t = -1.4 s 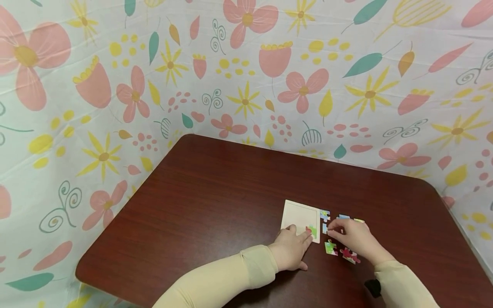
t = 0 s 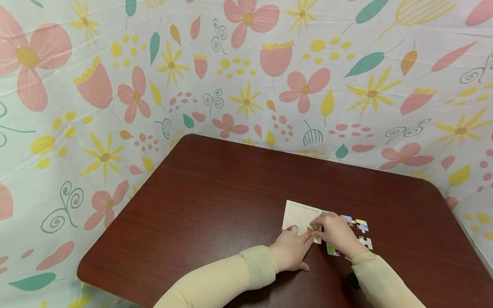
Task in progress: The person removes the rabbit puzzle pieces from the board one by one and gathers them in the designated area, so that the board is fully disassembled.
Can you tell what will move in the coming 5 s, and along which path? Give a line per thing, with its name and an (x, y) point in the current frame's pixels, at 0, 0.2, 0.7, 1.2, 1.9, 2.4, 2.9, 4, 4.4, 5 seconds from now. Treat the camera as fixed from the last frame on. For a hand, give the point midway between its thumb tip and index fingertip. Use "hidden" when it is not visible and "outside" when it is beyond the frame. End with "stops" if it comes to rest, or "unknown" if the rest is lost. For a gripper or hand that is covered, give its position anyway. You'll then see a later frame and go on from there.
green and red corner puzzle piece: (313, 230) (313, 230) (313, 231) (314, 231) (315, 232) (326, 235) (342, 243) (372, 261) stops
right hand: (319, 231) (319, 231) (319, 231) (319, 229) (322, 223) (333, 227) (348, 236) (377, 251) stops

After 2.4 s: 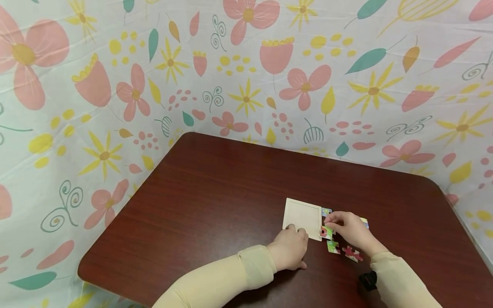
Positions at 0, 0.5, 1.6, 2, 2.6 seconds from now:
green and red corner puzzle piece: (327, 233) (342, 241) (373, 259) stops
right hand: (333, 225) (349, 234) (378, 249) stops

